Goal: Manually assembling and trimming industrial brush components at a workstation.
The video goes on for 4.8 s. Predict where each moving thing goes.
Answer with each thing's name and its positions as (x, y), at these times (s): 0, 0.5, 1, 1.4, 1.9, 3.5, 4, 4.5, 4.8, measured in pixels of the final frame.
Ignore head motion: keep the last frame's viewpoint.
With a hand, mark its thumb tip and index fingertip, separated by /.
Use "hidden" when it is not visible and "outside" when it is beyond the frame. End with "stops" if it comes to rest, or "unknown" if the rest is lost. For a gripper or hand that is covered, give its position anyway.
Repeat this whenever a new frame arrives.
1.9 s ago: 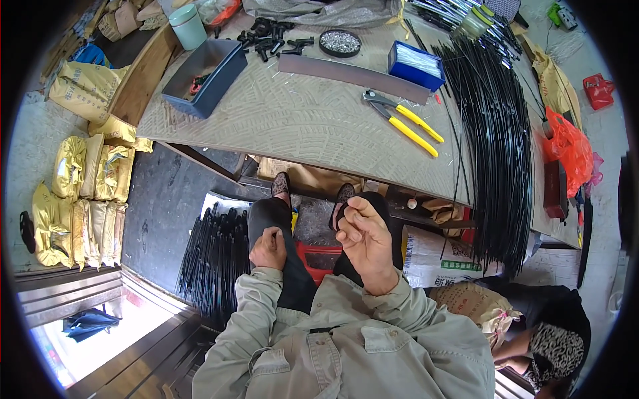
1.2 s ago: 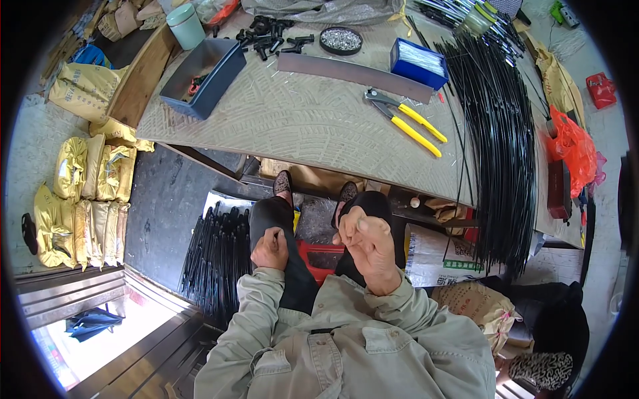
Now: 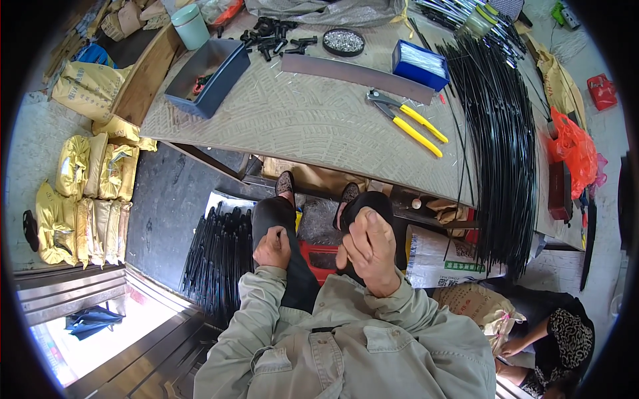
left hand: (283, 231)/(281, 231) (282, 232)/(281, 231) (283, 231)/(281, 231) (283, 231)/(281, 231) (283, 232)/(281, 231) (286, 232)/(283, 231) outside/(370, 339) (302, 265)/(359, 295) (403, 262)/(412, 273)
right hand: (375, 215)/(366, 237) (346, 241)/(346, 234) (364, 230)/(356, 239) (365, 225)/(356, 243) (363, 215)/(350, 241) (369, 281)/(351, 279) (393, 279)/(386, 268) (462, 126)/(489, 123) (478, 129)/(486, 124)

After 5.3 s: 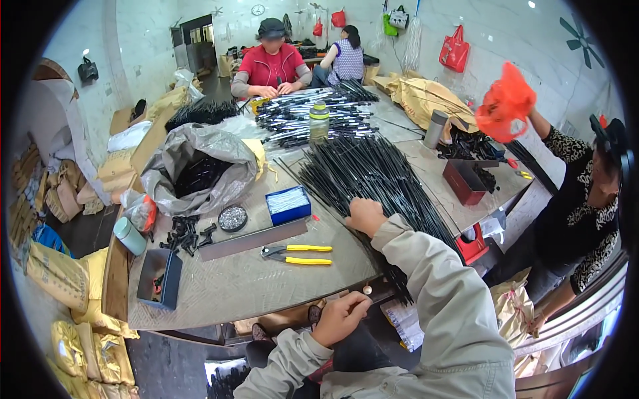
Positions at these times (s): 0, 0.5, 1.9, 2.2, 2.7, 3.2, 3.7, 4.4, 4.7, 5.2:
bundle of thin black rods: hidden (374, 187) (227, 226) (220, 250) (223, 234) (209, 247) (234, 235) (242, 243) (234, 249) (240, 247)
left hand: (367, 304)/(366, 304) (377, 250)/(360, 221) (232, 201)/(246, 196) (220, 241)/(233, 226) (221, 230)/(229, 227) (200, 221)/(219, 217) (226, 229)/(240, 210) (238, 241)/(253, 229) (234, 247)/(247, 223) (238, 248)/(251, 230)
right hand: (350, 216)/(358, 204) (355, 186)/(361, 193) (252, 290)/(245, 264) (248, 287)/(245, 282) (264, 236)/(267, 239) (295, 196)/(293, 206) (272, 292)/(277, 279) (260, 283)/(251, 281) (259, 288)/(252, 281) (264, 269)/(265, 272)

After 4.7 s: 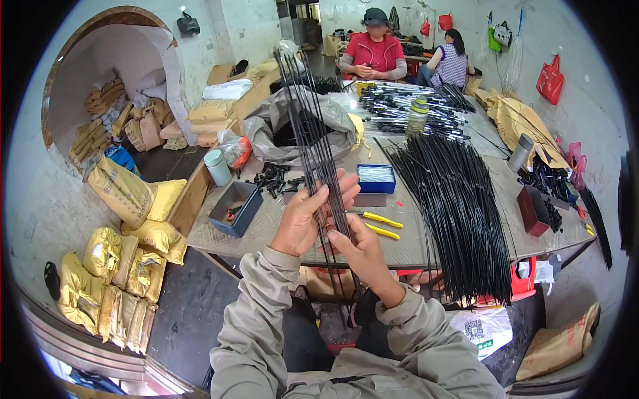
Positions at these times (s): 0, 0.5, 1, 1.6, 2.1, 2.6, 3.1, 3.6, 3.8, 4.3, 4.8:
bundle of thin black rods: (326, 190) (331, 190) (323, 193) (299, 198) (340, 202) (339, 220) (328, 227) (320, 237) (323, 239) (327, 243) (329, 242)
left hand: (328, 185)/(343, 174) (330, 188)/(344, 181) (334, 187)/(338, 176) (311, 188)/(307, 166) (331, 217)/(327, 194) (327, 214)/(319, 212) (333, 226)/(340, 217) (315, 180)/(321, 172) (304, 227)/(309, 200) (334, 277)/(341, 241) (329, 264)/(339, 238)
right hand: (335, 229)/(330, 223) (344, 216)/(343, 220) (351, 204)/(352, 212) (422, 203)/(431, 204) (347, 234)/(333, 241) (352, 271)/(337, 277) (337, 272)/(320, 270) (319, 299)/(311, 298) (323, 295)/(317, 294) (419, 278)/(397, 286) (359, 181)/(355, 184)

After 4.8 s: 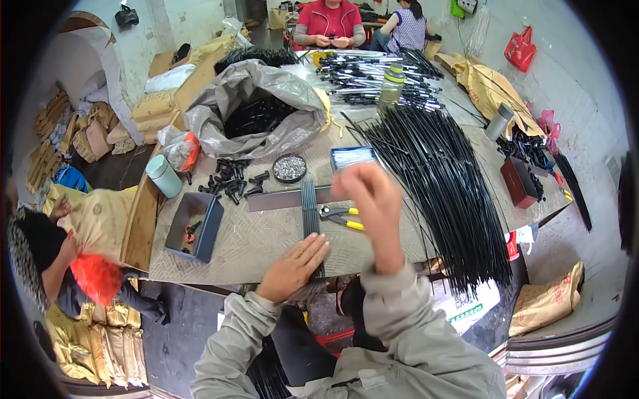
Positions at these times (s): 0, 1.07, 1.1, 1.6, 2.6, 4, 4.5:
thin silver wire: hidden (317, 186) (317, 186) (313, 187) (303, 188) stops
left hand: (317, 275)/(324, 244) (309, 271)/(321, 239) (309, 272)/(319, 240) (322, 278)/(319, 243) (310, 274)/(320, 240) (326, 286)/(322, 248) (333, 295)/(319, 249)
right hand: (348, 180)/(344, 184) (332, 183)/(328, 181) (333, 183)/(328, 182) (334, 188)/(331, 186) (327, 183)/(321, 181) (366, 149)/(367, 150) (332, 174)/(329, 173)

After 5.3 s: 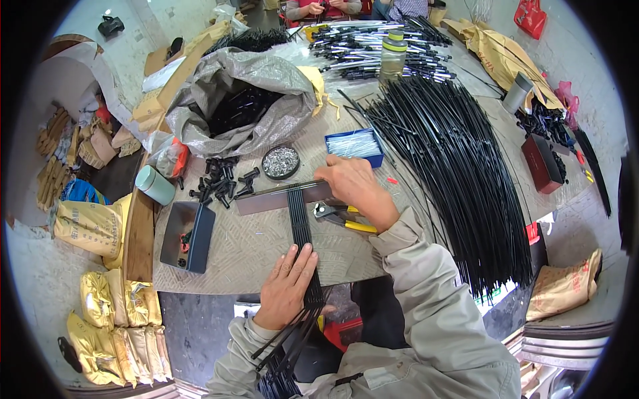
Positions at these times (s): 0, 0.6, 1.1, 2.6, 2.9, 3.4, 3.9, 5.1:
bundle of thin black rods: (308, 267) (307, 267) hidden (308, 249) (308, 246) (309, 245) (292, 311) (299, 304)
thin silver wire: hidden hidden hidden hidden (339, 114) (345, 114) (321, 318) (315, 317)
right hand: (331, 177)/(324, 177) (323, 179)/(317, 177) (319, 178)/(315, 173) (363, 121)/(363, 122) (354, 134)/(356, 135) (364, 139)/(357, 131) (364, 323)/(344, 328) (363, 311)/(329, 328)

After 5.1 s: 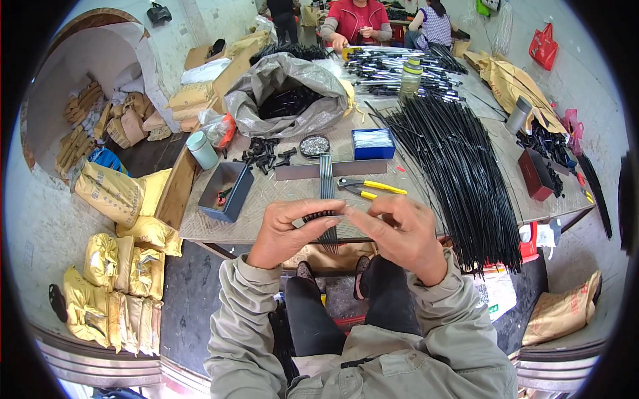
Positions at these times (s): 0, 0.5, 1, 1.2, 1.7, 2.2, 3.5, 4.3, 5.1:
bundle of thin black rods: (326, 213) (326, 213) (319, 218) (317, 219) (322, 219) (415, 313) (333, 300) (346, 289) (330, 279)
thin silver wire: hidden hidden hidden hidden hidden hidden (317, 298) (337, 281) (325, 268)
thin silver wire: (339, 212) (340, 211) (332, 220) hidden hidden hidden (341, 294) (345, 282) (329, 272)
left hand: (328, 222)/(339, 205) (329, 223)/(340, 204) (333, 236)/(344, 210) (338, 241)/(342, 207) (340, 245)/(347, 213) (356, 286)/(355, 268) (345, 315)/(341, 309) (321, 301)/(358, 288) (337, 277)/(344, 277)
right hand: (372, 222)/(350, 211) (367, 223)/(353, 205) (366, 222)/(353, 207) (361, 220)/(346, 209) (337, 241)/(330, 230) (490, 370)/(489, 362) (345, 336)/(337, 330) (333, 258)/(317, 244) (297, 106)/(288, 101)

